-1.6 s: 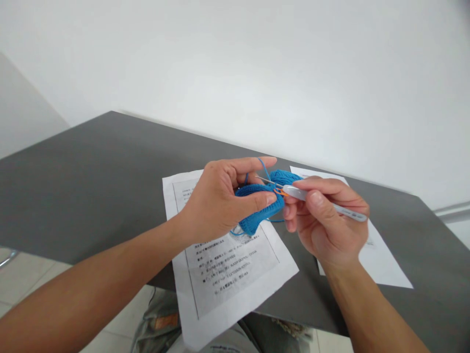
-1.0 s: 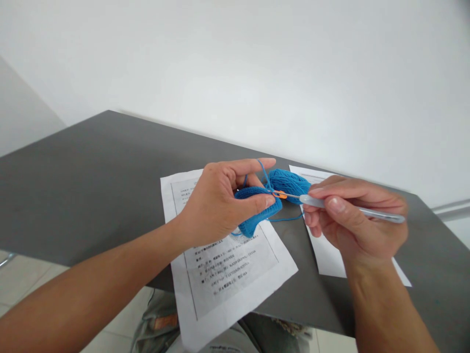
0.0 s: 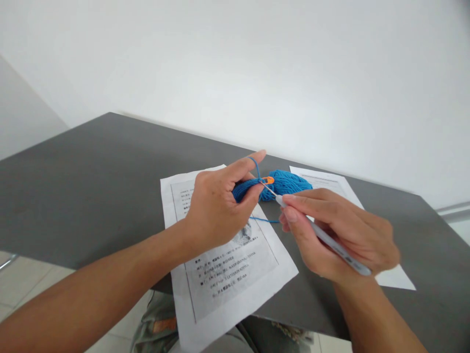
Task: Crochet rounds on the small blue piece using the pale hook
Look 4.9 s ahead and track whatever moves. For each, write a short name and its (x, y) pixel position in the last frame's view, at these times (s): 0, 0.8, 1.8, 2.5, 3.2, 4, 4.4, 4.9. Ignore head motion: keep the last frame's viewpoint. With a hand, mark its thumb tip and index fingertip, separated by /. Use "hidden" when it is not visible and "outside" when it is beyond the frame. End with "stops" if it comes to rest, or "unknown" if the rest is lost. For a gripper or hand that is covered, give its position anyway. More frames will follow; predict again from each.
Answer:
pale crochet hook: (312, 227) (284, 218) (278, 204) (331, 210) (300, 204) (293, 207) (282, 214) (296, 212)
small blue crochet piece with orange marker: (247, 190) (249, 202) (239, 189) (241, 194) (249, 200) (247, 197) (245, 193) (243, 199)
left hand: (261, 183)/(268, 157) (280, 184)/(268, 158) (262, 183)/(266, 170) (260, 195)/(269, 182) (272, 179)/(271, 165) (268, 186)/(269, 174) (271, 177)/(261, 152) (272, 176)/(265, 152)
right hand: (278, 211)/(270, 198) (263, 212)/(266, 190) (284, 232)/(273, 213) (309, 203)/(307, 194) (287, 190)/(284, 187) (276, 189)/(276, 187) (265, 205)/(272, 190) (270, 210)/(281, 192)

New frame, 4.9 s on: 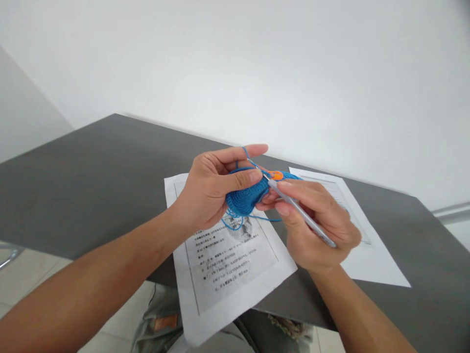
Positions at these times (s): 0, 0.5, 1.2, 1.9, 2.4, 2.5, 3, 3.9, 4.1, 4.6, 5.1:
pale crochet hook: (294, 205) (311, 201) (324, 217) (322, 218) (331, 210) (329, 206) (293, 191) (306, 194) (308, 194) (315, 199) (331, 204)
small blue crochet piece with orange marker: (245, 194) (242, 194) (238, 197) (235, 200) (236, 203) (237, 203) (247, 202) (254, 202) (256, 203) (253, 206) (252, 205)
left hand: (272, 173)/(266, 151) (268, 180)/(267, 162) (262, 190)/(266, 178) (259, 192)/(262, 184) (261, 198)/(265, 192) (262, 198)/(266, 192) (276, 190)/(269, 181) (280, 198)/(276, 185) (276, 196)/(274, 177) (279, 195)/(275, 168) (273, 195)/(276, 170)
right hand: (271, 205)/(281, 186) (289, 201)/(295, 185) (292, 214)/(298, 199) (294, 215)/(294, 202) (301, 214)/(305, 198) (314, 205)/(311, 191) (292, 184)/(286, 182) (293, 190)/(294, 180) (299, 193)/(297, 181) (308, 199)/(303, 185) (315, 201)/(312, 190)

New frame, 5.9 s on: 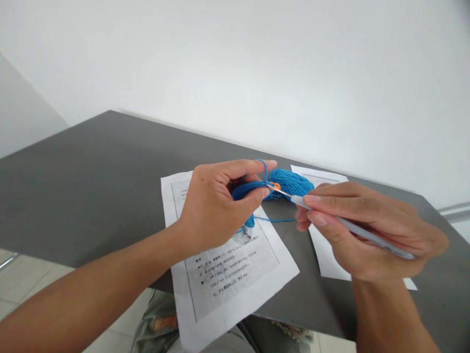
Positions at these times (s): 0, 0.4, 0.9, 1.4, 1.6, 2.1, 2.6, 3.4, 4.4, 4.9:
pale crochet hook: (341, 222) (330, 224) (305, 233) (301, 233) (305, 226) (306, 221) (315, 218) (295, 228) (281, 227) (290, 222)
small blue crochet piece with orange marker: (249, 194) (246, 188) (243, 184) (246, 183) (243, 182) (252, 193) (258, 201) (252, 203) (245, 199) (246, 196)
left hand: (265, 187)/(275, 166) (258, 181)/(270, 159) (254, 175)/(269, 166) (255, 176)/(274, 176) (254, 174)/(268, 169) (272, 186)/(279, 165) (282, 191)/(284, 163) (281, 183)/(271, 148) (280, 177)/(272, 154) (274, 179)/(267, 146)
right hand: (301, 212)/(308, 200) (290, 208)/(298, 196) (276, 211)/(266, 212) (276, 212)/(268, 218) (274, 208)/(271, 208) (273, 208)/(282, 195) (287, 211)/(299, 197) (268, 209)/(268, 198) (258, 216)/(264, 202) (268, 216)/(269, 198)

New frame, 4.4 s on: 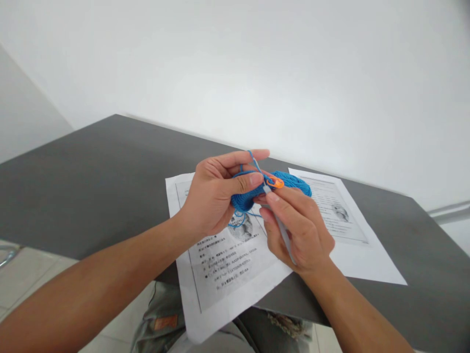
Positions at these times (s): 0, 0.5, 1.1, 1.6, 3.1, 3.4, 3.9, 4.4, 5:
pale crochet hook: (278, 217) (286, 212) (273, 192) (272, 197) (284, 214) (279, 215) (304, 203) (311, 204) (318, 213)
small blue crochet piece with orange marker: (247, 193) (247, 192) (243, 182) (239, 176) (249, 193) (251, 199) (245, 194) (239, 192) (235, 196)
left hand: (276, 174)/(270, 154) (272, 176)/(266, 148) (262, 169)/(261, 147) (255, 174)/(264, 154) (275, 180)/(268, 154) (281, 177)/(278, 157) (275, 182)/(272, 161) (268, 181)/(267, 164) (262, 190)/(265, 177)
right hand: (258, 210)/(263, 194) (267, 210)/(267, 191) (273, 212)/(262, 203) (277, 217)/(262, 211) (265, 200)/(265, 190) (260, 209)/(267, 192) (280, 201)/(288, 184) (285, 202)/(291, 186) (288, 210)/(293, 196)

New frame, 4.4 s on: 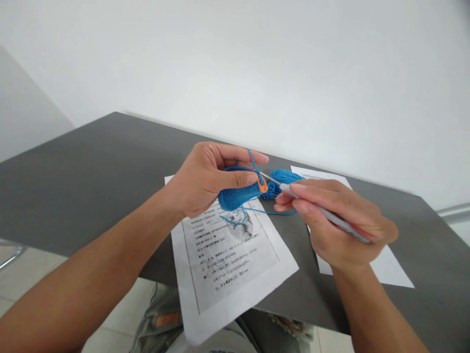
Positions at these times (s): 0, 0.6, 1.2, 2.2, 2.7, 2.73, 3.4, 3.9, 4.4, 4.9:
pale crochet hook: (314, 206) (322, 216) (317, 220) (303, 191) (305, 192) (305, 192) (312, 194) (322, 200) (332, 204) (323, 209)
small blue crochet piece with orange marker: (238, 192) (233, 196) (232, 198) (252, 197) (252, 198) (253, 198) (252, 197) (254, 201) (252, 198) (248, 189)
left hand: (268, 181)/(267, 163) (262, 189)/(265, 176) (259, 191)/(262, 182) (279, 194)/(277, 178) (276, 195)/(275, 170) (275, 195)/(274, 168) (277, 187)/(275, 163) (280, 192)/(279, 168) (276, 189)/(275, 167) (269, 183)/(269, 163)
right hand: (286, 202)/(293, 186) (290, 211)/(294, 197) (289, 215)/(285, 204) (296, 184)/(291, 180) (301, 185)/(296, 178) (300, 186)/(296, 178) (306, 192)/(297, 181) (311, 195)/(303, 186) (312, 198)/(309, 190) (293, 203)/(296, 191)

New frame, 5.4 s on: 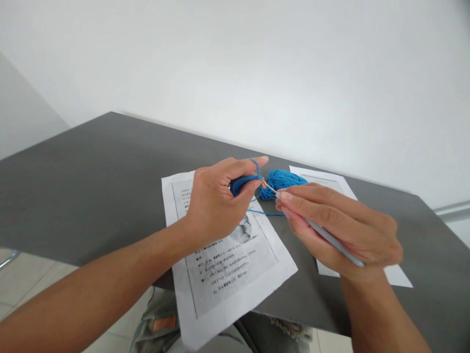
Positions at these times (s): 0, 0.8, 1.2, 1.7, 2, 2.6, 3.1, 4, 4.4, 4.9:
pale crochet hook: (311, 225) (288, 232) (295, 221) (305, 212) (287, 222) (279, 197) (277, 197) (303, 221) (269, 194) (278, 203)
small blue crochet piece with orange marker: (245, 184) (242, 182) (250, 187) (252, 199) (248, 198) (246, 194) (242, 190) (237, 182) (235, 175) (236, 179)
left hand: (258, 177)/(268, 174) (254, 173)/(265, 171) (262, 181)/(275, 164) (281, 187)/(271, 158) (278, 176)/(271, 154) (282, 175)/(266, 156) (268, 176)/(261, 155) (266, 172)/(263, 161) (257, 172)/(259, 159) (251, 184)/(255, 186)
right hand: (281, 212)/(277, 198) (264, 213)/(252, 202) (270, 204)/(266, 193) (282, 199)/(283, 192) (266, 210)/(265, 194) (275, 210)/(268, 196) (280, 217)/(269, 200) (280, 210)/(274, 200) (272, 214)/(261, 204) (285, 216)/(271, 215)

